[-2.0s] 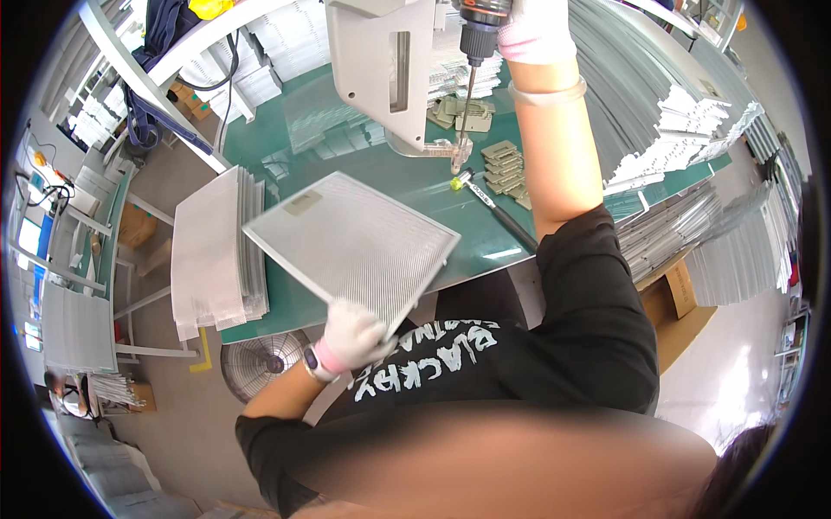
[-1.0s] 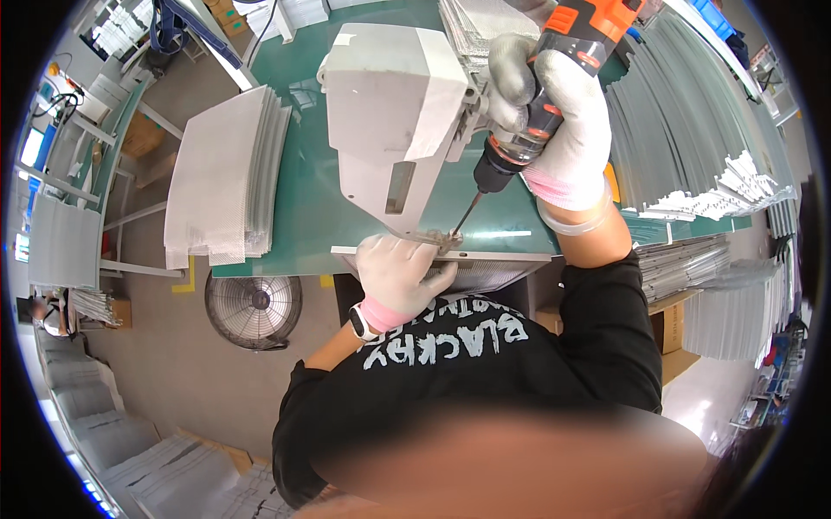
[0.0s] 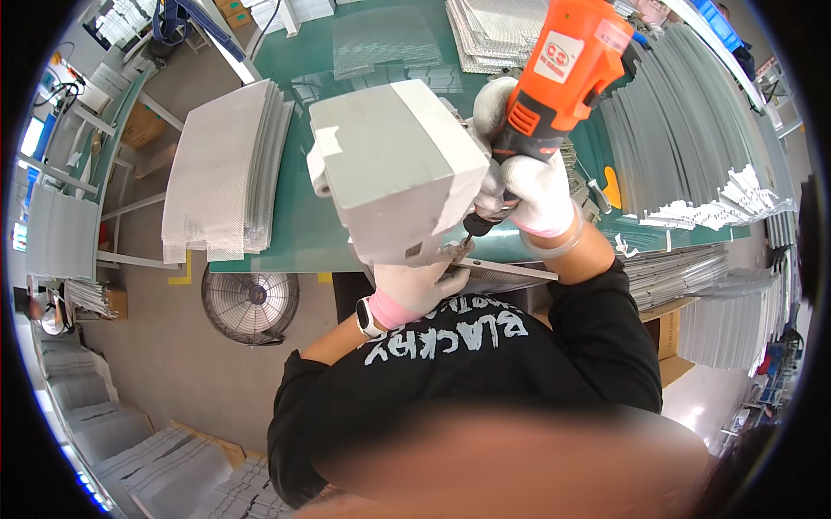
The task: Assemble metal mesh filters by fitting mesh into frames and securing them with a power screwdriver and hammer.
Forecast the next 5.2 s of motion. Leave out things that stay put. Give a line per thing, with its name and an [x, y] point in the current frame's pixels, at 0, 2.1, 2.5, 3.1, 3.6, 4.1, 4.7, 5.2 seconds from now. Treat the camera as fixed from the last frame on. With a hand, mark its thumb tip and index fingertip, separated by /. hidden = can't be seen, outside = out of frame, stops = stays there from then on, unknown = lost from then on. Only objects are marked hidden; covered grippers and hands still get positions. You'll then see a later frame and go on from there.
framed metal mesh filter: [483, 274] hidden [758, 141] hidden hidden hidden hidden hidden
orange power screwdriver with screw feeder: [539, 117] [675, 5] stops
fine notched mesh sheet: [213, 169] [213, 164] [151, 150] [390, 180] [395, 177] stops
see-through coarse mesh sheet: [383, 42] [383, 42] [383, 42] [383, 42] [378, 37] [366, 25] [386, 155] [392, 161]
left hand: [460, 267]/[463, 244] [232, 259]/[221, 224] [143, 223]/[127, 201] [448, 249]/[447, 206] [395, 216]/[375, 171] [364, 189]/[343, 155] [355, 225]/[319, 199] [356, 224]/[323, 196]
right hand: [504, 171]/[483, 123] [792, 259]/[800, 250] [772, 184]/[773, 189] [448, 194]/[441, 174] [416, 63]/[431, 50] [448, 35]/[466, 6] [461, 215]/[469, 181] [458, 219]/[466, 187]

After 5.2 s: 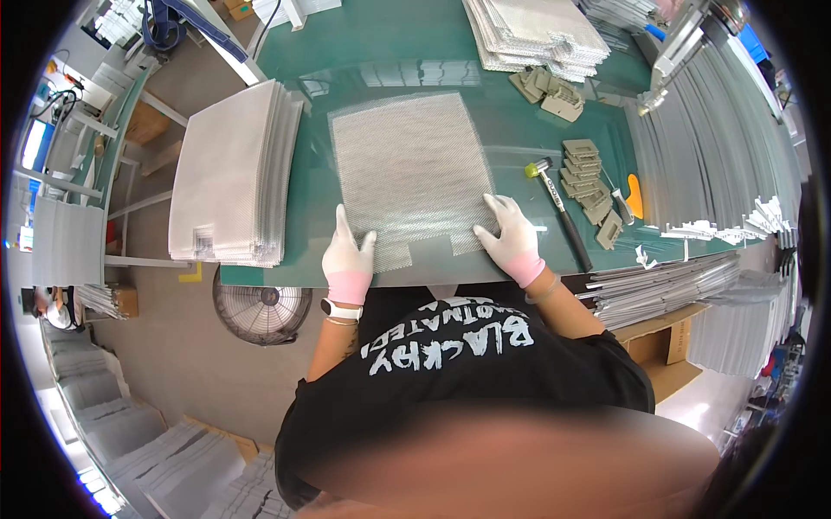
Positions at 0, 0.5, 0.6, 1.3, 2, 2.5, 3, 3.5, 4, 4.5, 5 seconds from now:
shiny notched mesh sheet: [536, 22] [536, 22] [536, 22] [535, 14] [540, 11] outside [520, 2] outside [535, 5] [385, 105] [416, 157]
left hand: [373, 233]/[337, 204] [372, 234]/[336, 205] [372, 234]/[336, 205] [374, 223]/[361, 185] unknown
right hand: [479, 229]/[488, 195] [479, 230]/[488, 196] [478, 229]/[487, 196] [511, 33]/[534, 36] [535, 36]/[563, 24] [542, 40]/[586, 17] [521, 30]/[546, 9] outside outside [456, 258]/[479, 202] [488, 200]/[513, 145]

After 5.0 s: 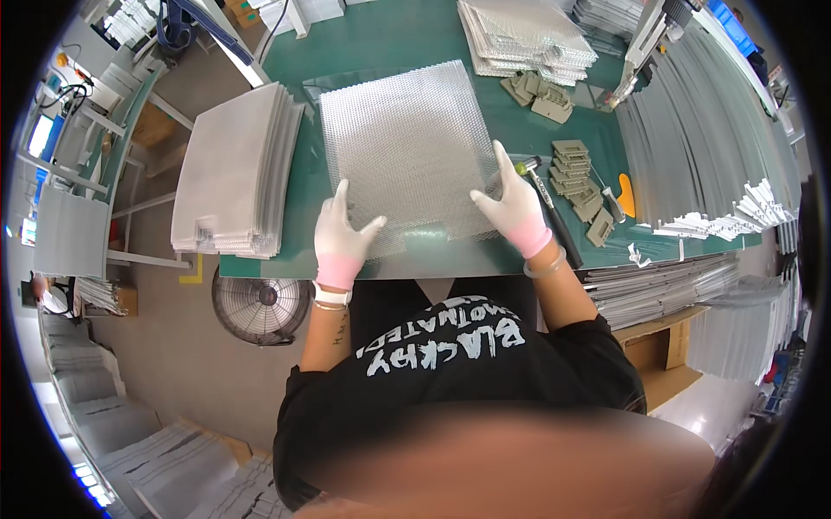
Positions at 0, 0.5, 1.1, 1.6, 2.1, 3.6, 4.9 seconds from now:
shiny notched mesh sheet: [409, 156] [406, 167] [412, 171] [417, 205] [417, 205] [417, 205] [441, 234]
olive plastic latch handle: hidden hidden hidden [556, 110] [446, 300] [434, 290] [479, 290]
left hand: [378, 221]/[342, 178] [383, 222]/[351, 187] [381, 224]/[367, 180] [423, 312]/[427, 315] [401, 281]/[415, 281] [418, 296]/[436, 290] [466, 281]/[475, 252]
right hand: [477, 196]/[501, 143] [468, 197]/[479, 160] [527, 125]/[528, 114] [549, 118]/[552, 113] [450, 305]/[442, 295] [454, 281]/[454, 284] [475, 276]/[466, 276]

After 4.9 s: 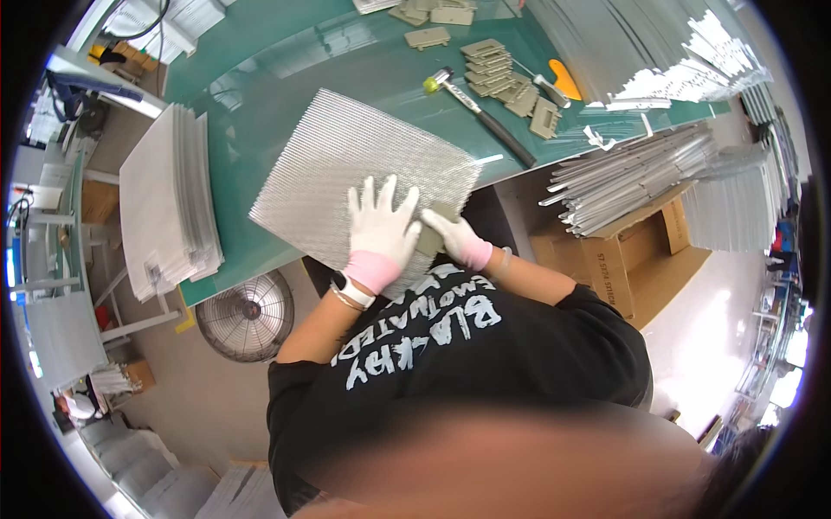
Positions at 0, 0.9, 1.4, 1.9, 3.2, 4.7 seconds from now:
shiny notched mesh sheet: [364, 182] [318, 136] [318, 136] [318, 136] [292, 102] [271, 114]
olive plastic latch handle: [435, 227] [350, 186] [350, 186] [350, 186] [294, 158] [292, 159]
aluminium frame strip: hidden [435, 235] [475, 276] [427, 298] [419, 286] [437, 233]
left hand: [413, 222]/[411, 188] [413, 245]/[423, 215] [265, 291]/[310, 272] [319, 271]/[289, 259] [349, 135]/[360, 124] [354, 114]/[363, 110]
right hand: [422, 214]/[415, 217] [432, 274]/[414, 266] [712, 167]/[702, 165] [443, 41]/[435, 51] [409, 162]/[402, 125] [392, 157]/[380, 130]

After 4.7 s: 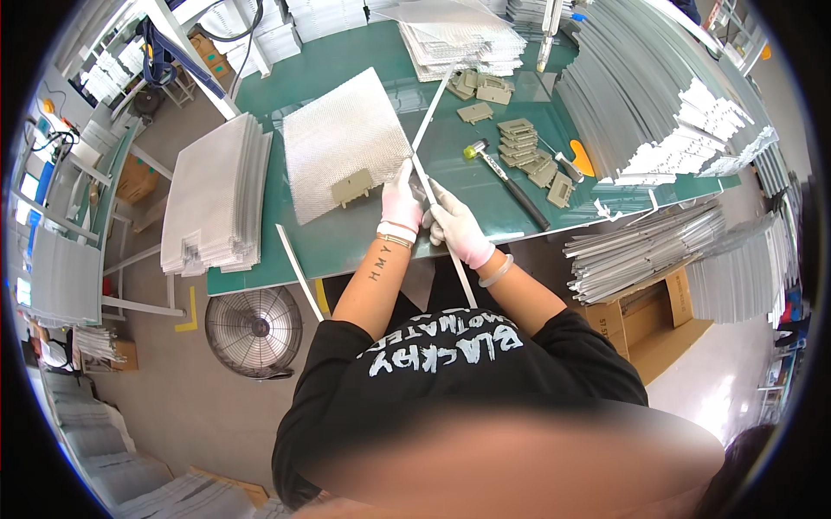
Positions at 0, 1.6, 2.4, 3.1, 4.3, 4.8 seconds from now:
shiny notched mesh sheet: [347, 143] [363, 103] [350, 45] [367, 89] [402, 234] [422, 274]
olive plastic latch handle: [352, 187] [393, 227] [385, 163] [386, 172] [384, 188] [397, 208]
aluminium frame strip: [461, 279] [422, 323] [403, 218] [392, 202] [388, 196] [400, 209]
left hand: [410, 164]/[418, 163] [291, 260]/[282, 214] [319, 186]/[313, 176] [280, 170]/[264, 151] [354, 281]/[373, 259] [335, 257]/[349, 245]
right hand: [436, 206]/[429, 182] [493, 188]/[477, 153] [460, 147]/[457, 131] [485, 95]/[490, 98] [561, 233]/[528, 223] [545, 288]/[540, 276]

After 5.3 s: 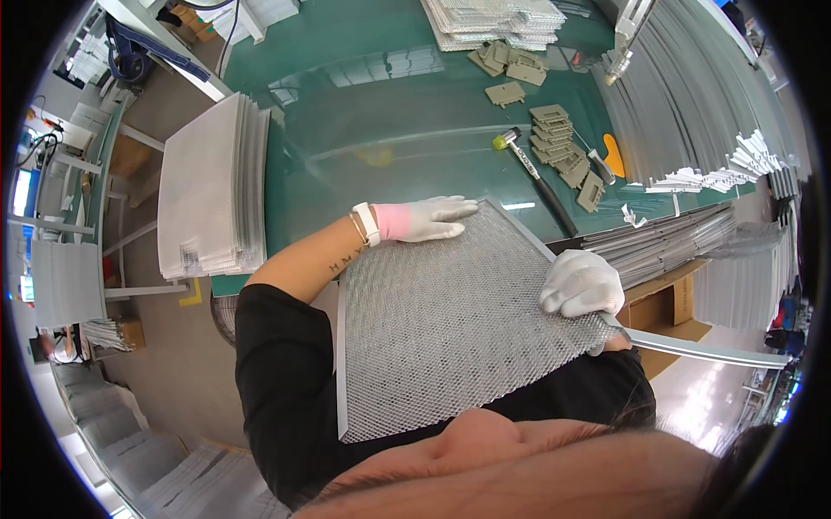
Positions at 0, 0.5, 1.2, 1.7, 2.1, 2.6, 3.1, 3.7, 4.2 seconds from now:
shiny notched mesh sheet: [448, 318] [419, 181] [436, 299] [439, 309] [411, 223] [397, 136] [394, 148] [395, 179] [376, 182]
olive plastic latch handle: hidden hidden [411, 215] [410, 223] [410, 215] [411, 201] [414, 217] [412, 232] [394, 240]
aluminium frame strip: [478, 202] [424, 222] [409, 206] [409, 212] [404, 214] [413, 208] [416, 224] [415, 239] [395, 246]
left hand: [456, 229]/[470, 209] [286, 248]/[274, 222] [355, 298]/[375, 277] [359, 252]/[378, 228] [304, 269]/[309, 232] [267, 160]/[257, 156] [267, 151]/[252, 129] [276, 163]/[270, 143] [266, 151]/[200, 148]
right hand: [595, 357]/[567, 313] [544, 127]/[536, 117] [559, 294]/[543, 273] [561, 307]/[545, 282] [561, 155]/[538, 139] [513, 84]/[558, 64] [538, 102]/[506, 51] [482, 110]/[434, 92] [433, 112]/[342, 110]

